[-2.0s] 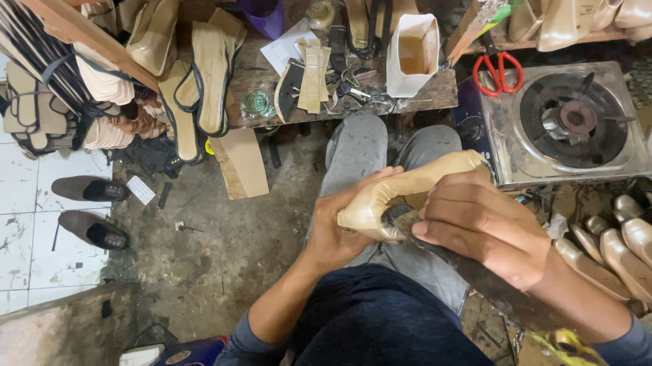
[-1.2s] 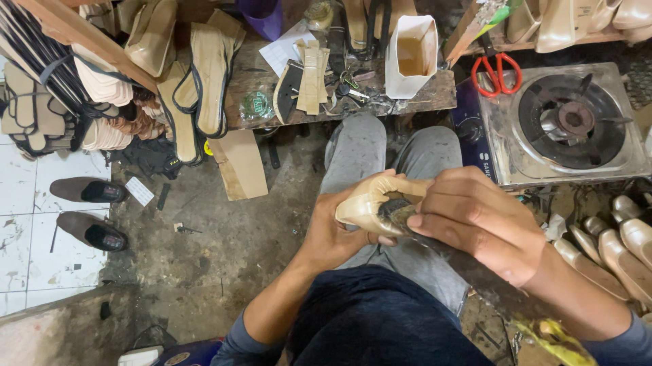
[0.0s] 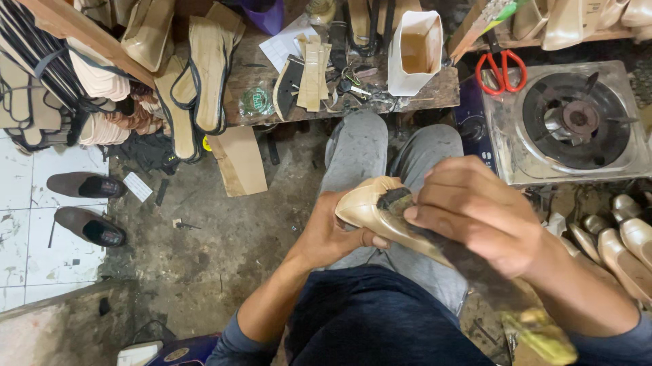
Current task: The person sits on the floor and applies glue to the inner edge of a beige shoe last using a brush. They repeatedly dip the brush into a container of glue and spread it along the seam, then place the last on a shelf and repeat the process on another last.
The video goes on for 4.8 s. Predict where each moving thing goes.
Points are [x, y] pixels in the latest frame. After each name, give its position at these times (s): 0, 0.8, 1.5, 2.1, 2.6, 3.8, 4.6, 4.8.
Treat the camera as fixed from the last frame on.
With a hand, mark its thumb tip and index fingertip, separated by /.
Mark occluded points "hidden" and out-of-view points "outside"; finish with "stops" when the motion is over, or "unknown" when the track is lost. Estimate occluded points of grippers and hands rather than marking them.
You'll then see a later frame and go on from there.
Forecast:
beige shoe last with dark-edged toe: [387, 213] [394, 200] [331, 182] [361, 188] [364, 204] [363, 210] [365, 210] [364, 205]
dark glue brush with yellow handle end: [477, 274] [447, 171] [437, 23] [448, 140] [484, 166] [421, 237] [423, 236] [463, 164]
left hand: [385, 244]/[390, 205] [373, 220]/[372, 179] [291, 163]/[327, 147] [329, 173]/[340, 136] [335, 193]/[343, 149] [329, 193]/[344, 153] [329, 188]/[347, 151] [324, 181]/[351, 147]
right hand: [423, 244]/[415, 205] [431, 196]/[423, 181] [431, 49]/[439, 43] [404, 132]/[413, 114] [417, 145]/[427, 128] [397, 190]/[396, 167] [402, 195]/[397, 173] [420, 153]/[410, 142]

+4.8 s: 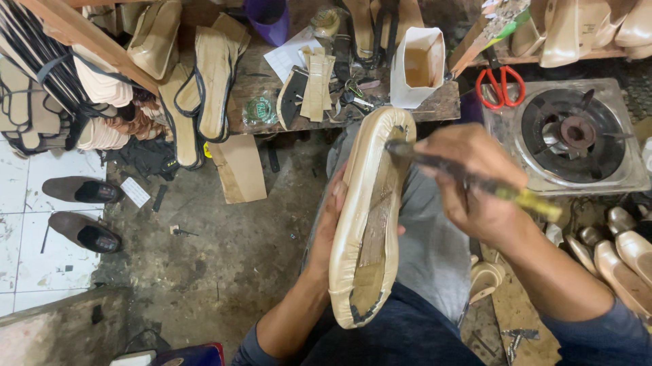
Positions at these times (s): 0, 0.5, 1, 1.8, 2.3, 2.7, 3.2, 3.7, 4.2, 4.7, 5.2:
beige shoe last with dark-edged toe: [370, 217] [362, 187] [363, 192] [359, 195] [418, 174] [646, 136] outside outside outside outside outside
dark glue brush with yellow handle end: [471, 179] [433, 163] [419, 142] [398, 59] [405, 61] stops
left hand: [331, 193]/[357, 159] [332, 150]/[379, 152] [330, 162]/[376, 158] [332, 157]/[380, 157] [365, 167]/[398, 147] [434, 148]/[462, 130] [360, 185]/[351, 157] [353, 190]/[344, 162] [350, 190]/[341, 164] [355, 191]/[345, 165] [375, 178]/[368, 147]
right hand: [427, 167]/[418, 156] [390, 186]/[387, 178] [407, 137]/[407, 126] [424, 71]/[423, 60] [486, 229]/[480, 167] [637, 244]/[635, 195] outside outside outside outside outside

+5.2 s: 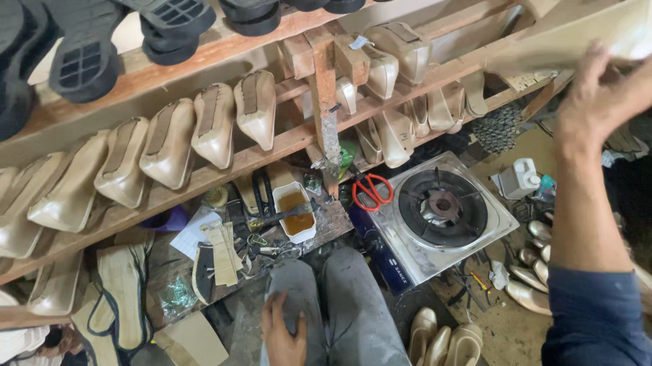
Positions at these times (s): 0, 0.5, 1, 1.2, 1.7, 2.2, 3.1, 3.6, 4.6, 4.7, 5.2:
dark glue brush with yellow handle end: [282, 215] [282, 215] [279, 212] [283, 198] [295, 193] [293, 196] [326, 360] outside outside outside outside
beige shoe last: [581, 39] outside outside outside outside outside outside outside outside outside outside
left hand: [303, 315]/[285, 289] outside/[316, 316] outside/[269, 343] outside/[252, 334] [210, 353]/[258, 322] [209, 356]/[252, 323] outside/[282, 334] outside/[282, 337] outside/[282, 338] outside/[281, 338] outside/[281, 337]
right hand: [601, 51]/[634, 29] [386, 310]/[366, 271] [302, 216]/[292, 199] [296, 205]/[294, 194] [299, 208]/[304, 200] [302, 215]/[308, 206] [276, 341]/[273, 329] [284, 364]/[273, 353] [288, 352]/[269, 352] [286, 361]/[270, 357] outside

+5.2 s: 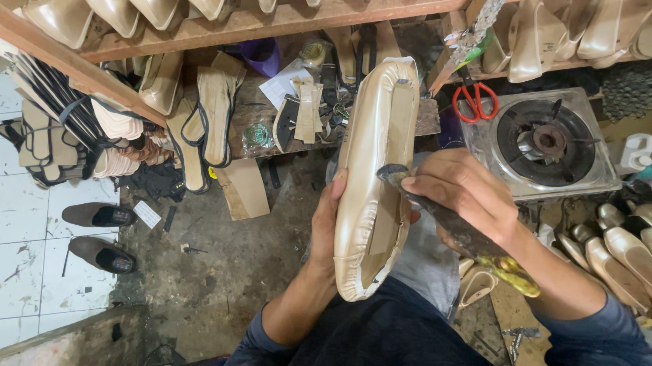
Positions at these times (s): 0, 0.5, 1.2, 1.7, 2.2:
dark glue brush with yellow handle end: [456, 228] [442, 250] [433, 250] [441, 195] [419, 70]
beige shoe last: [374, 180] [374, 179] [370, 177] [372, 180] [344, 175]
left hand: [337, 174]/[394, 173] [337, 173]/[380, 167] [335, 171]/[380, 166] [336, 174]/[387, 169] [306, 175]/[343, 151]
right hand: [413, 197]/[414, 171] [408, 218]/[406, 187] [401, 225]/[399, 198] [400, 173]/[401, 155] [403, 86]/[409, 74]

